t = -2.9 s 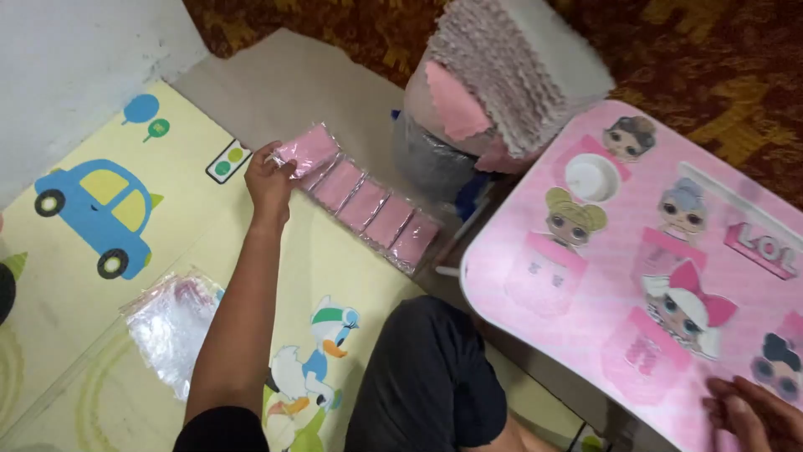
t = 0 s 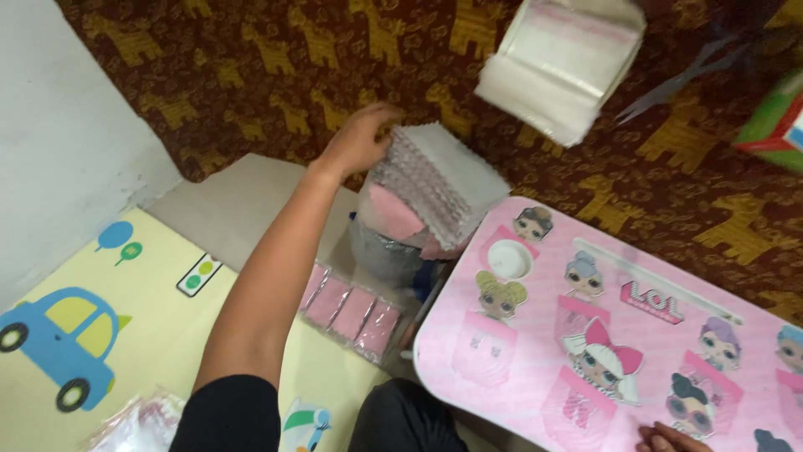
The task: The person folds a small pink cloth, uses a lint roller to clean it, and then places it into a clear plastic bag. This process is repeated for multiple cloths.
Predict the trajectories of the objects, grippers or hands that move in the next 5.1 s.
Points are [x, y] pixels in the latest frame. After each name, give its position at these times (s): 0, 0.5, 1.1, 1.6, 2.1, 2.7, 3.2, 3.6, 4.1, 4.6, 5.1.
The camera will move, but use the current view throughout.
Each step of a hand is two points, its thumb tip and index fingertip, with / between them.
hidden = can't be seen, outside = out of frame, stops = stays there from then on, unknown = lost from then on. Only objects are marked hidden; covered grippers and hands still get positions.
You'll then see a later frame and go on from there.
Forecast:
grey and pink cloth with zigzag edges: [454, 167] [455, 167] [448, 161] [484, 147] outside [738, 428] [648, 410] [648, 397] [640, 406] stops
left hand: [390, 134]/[401, 119] [404, 126]/[401, 123] [409, 114]/[423, 113] [436, 135]/[445, 134] [584, 356]/[553, 355] [634, 391]/[649, 381] [587, 428]/[589, 393] [573, 405]/[579, 381] [555, 391]/[554, 366] [568, 404]/[568, 382] [572, 420]/[562, 393]

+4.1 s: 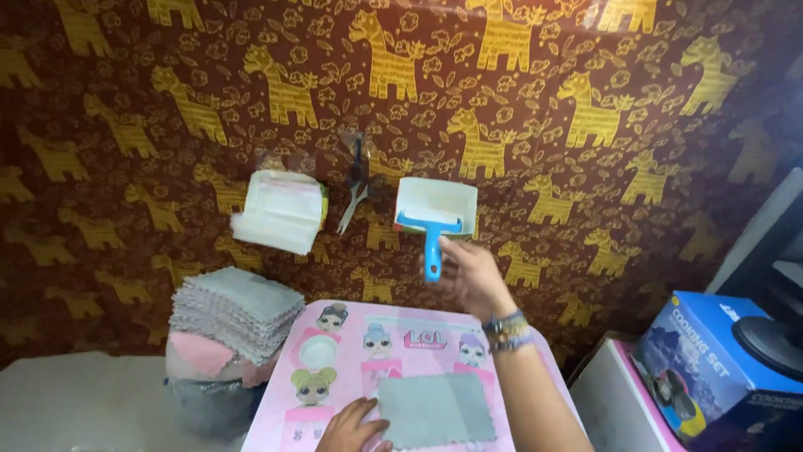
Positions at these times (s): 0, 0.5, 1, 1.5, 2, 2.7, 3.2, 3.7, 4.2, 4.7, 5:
lint roller with blue handle: [432, 234] [503, 286] [482, 447] [452, 379] outside [422, 388] outside [391, 394] outside [382, 400] outside
left hand: [391, 447]/[387, 426] [388, 445]/[383, 426] outside/[380, 439] outside/[377, 438] [376, 437]/[370, 423] [351, 417]/[346, 399] [344, 410]/[336, 393] stops
right hand: [442, 240]/[429, 247] [513, 344]/[514, 305] outside/[498, 447] [457, 399]/[459, 383] outside [428, 409]/[429, 398] outside [397, 423]/[397, 406] outside [387, 428]/[391, 415] outside

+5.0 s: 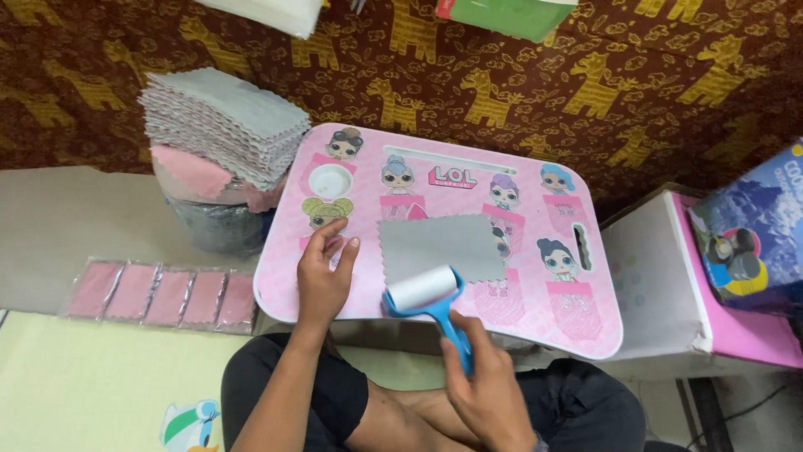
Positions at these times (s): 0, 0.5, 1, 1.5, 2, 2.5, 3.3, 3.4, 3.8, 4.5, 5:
lint roller with blue handle: [434, 306] [447, 235] [466, 289] [476, 234] [492, 283] [492, 228] [483, 275] [473, 245] [473, 248] [429, 227] [453, 297]
left hand: [354, 242]/[346, 223] [387, 260]/[365, 225] [385, 259]/[366, 227] [383, 257]/[366, 228] [380, 256]/[367, 229] [379, 255]/[367, 228] [377, 255]/[366, 230] [378, 255]/[365, 231] [377, 254]/[364, 231] [373, 254]/[361, 230] [359, 244]/[350, 223]
right hand: [446, 341]/[447, 318] [454, 261]/[456, 245] [474, 323]/[476, 301] [483, 259]/[486, 242] [505, 311]/[505, 294] [503, 247]/[503, 236] [494, 300]/[495, 287] [478, 272]/[482, 257] [480, 281]/[482, 262] [435, 253]/[437, 238] [461, 331]/[462, 313]

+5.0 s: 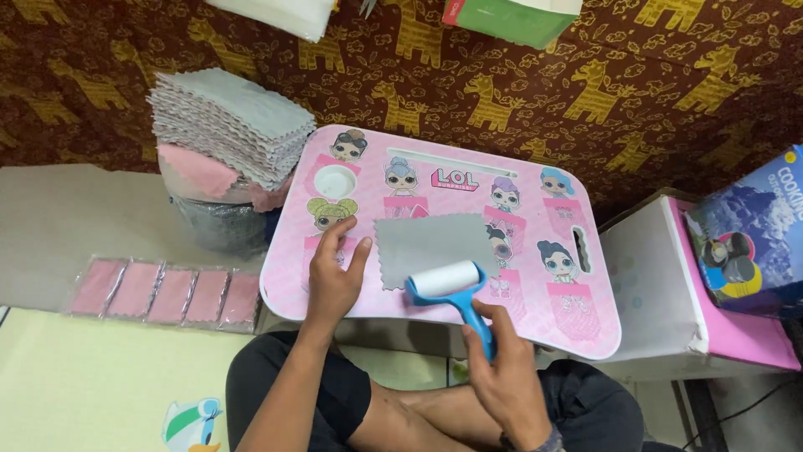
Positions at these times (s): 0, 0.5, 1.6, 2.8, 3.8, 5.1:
grey and pink cloth with zigzag edges: [434, 250] [434, 250] [434, 250] [434, 250] [465, 269] [457, 268]
lint roller with blue handle: [457, 296] [401, 219] [643, 108] [513, 32] stops
left hand: [366, 242]/[356, 221] [353, 238]/[345, 219] [365, 247]/[355, 229] [380, 253]/[372, 233] [450, 271]/[440, 249] [440, 269]/[437, 257]
right hand: [465, 329]/[465, 312] [407, 241]/[410, 230] [615, 161]/[643, 134] [470, 212]/[458, 198] [493, 272]/[500, 266] [489, 265]/[486, 250]

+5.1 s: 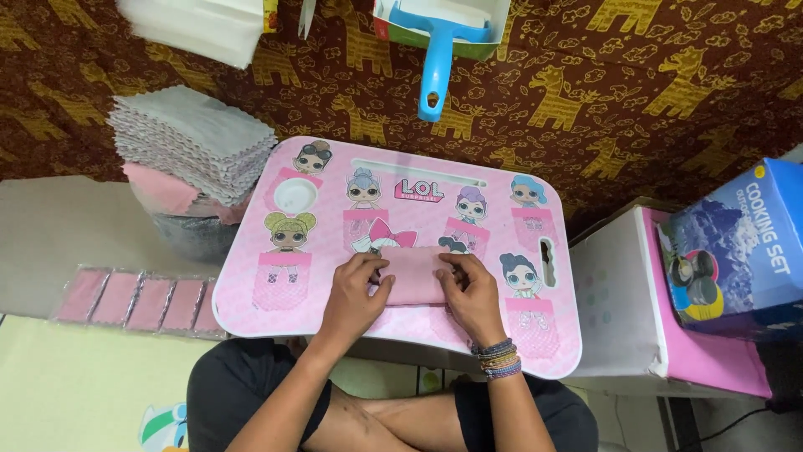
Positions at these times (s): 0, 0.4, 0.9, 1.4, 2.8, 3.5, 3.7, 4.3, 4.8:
left hand: [391, 278]/[390, 265] [390, 278]/[386, 261] [390, 277]/[384, 257] [387, 276]/[381, 247] [386, 254]/[384, 249] [391, 249]/[385, 245] [389, 248]/[383, 243] [383, 277]/[374, 279] [380, 275]/[375, 272]
right hand: [442, 273]/[440, 258] [441, 273]/[440, 258] [441, 274]/[441, 258] [441, 273]/[442, 260] [440, 273]/[444, 261] [439, 273]/[443, 259] [439, 272]/[445, 260] [417, 264]/[428, 245] [421, 255]/[432, 237]

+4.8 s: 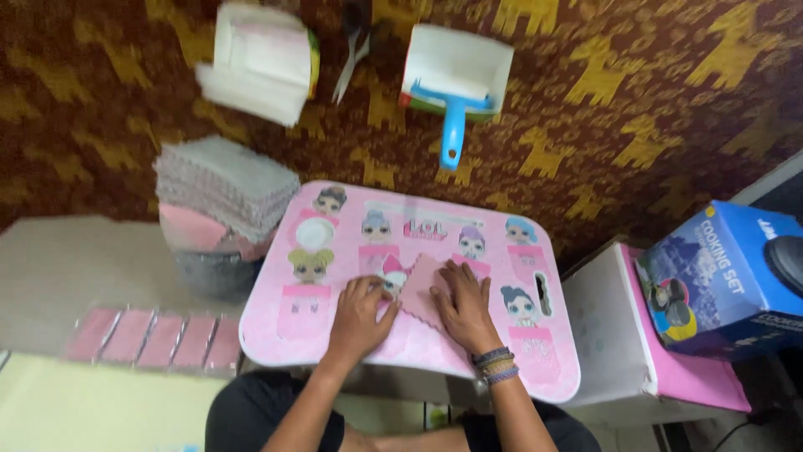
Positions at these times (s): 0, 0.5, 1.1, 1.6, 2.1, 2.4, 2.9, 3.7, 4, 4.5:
lint roller with blue handle: [454, 110] [454, 109] [508, 218] [466, 300] [465, 322] [469, 350] [439, 286] [478, 334] [471, 313] [432, 293]
left hand: [394, 305]/[389, 304] [391, 301]/[388, 301] [407, 320]/[399, 321] [404, 315]/[397, 317] [402, 311]/[397, 310] [402, 307]/[399, 305] [393, 302]/[392, 297] [385, 293]/[386, 295] stops
right hand: [433, 286]/[440, 271] [467, 110]/[440, 141] [497, 268]/[496, 246] [462, 324]/[460, 321] [458, 354]/[457, 352] [470, 383]/[464, 385] [436, 313]/[434, 314] [503, 367]/[499, 357] [503, 325]/[493, 329] [458, 306]/[448, 306]

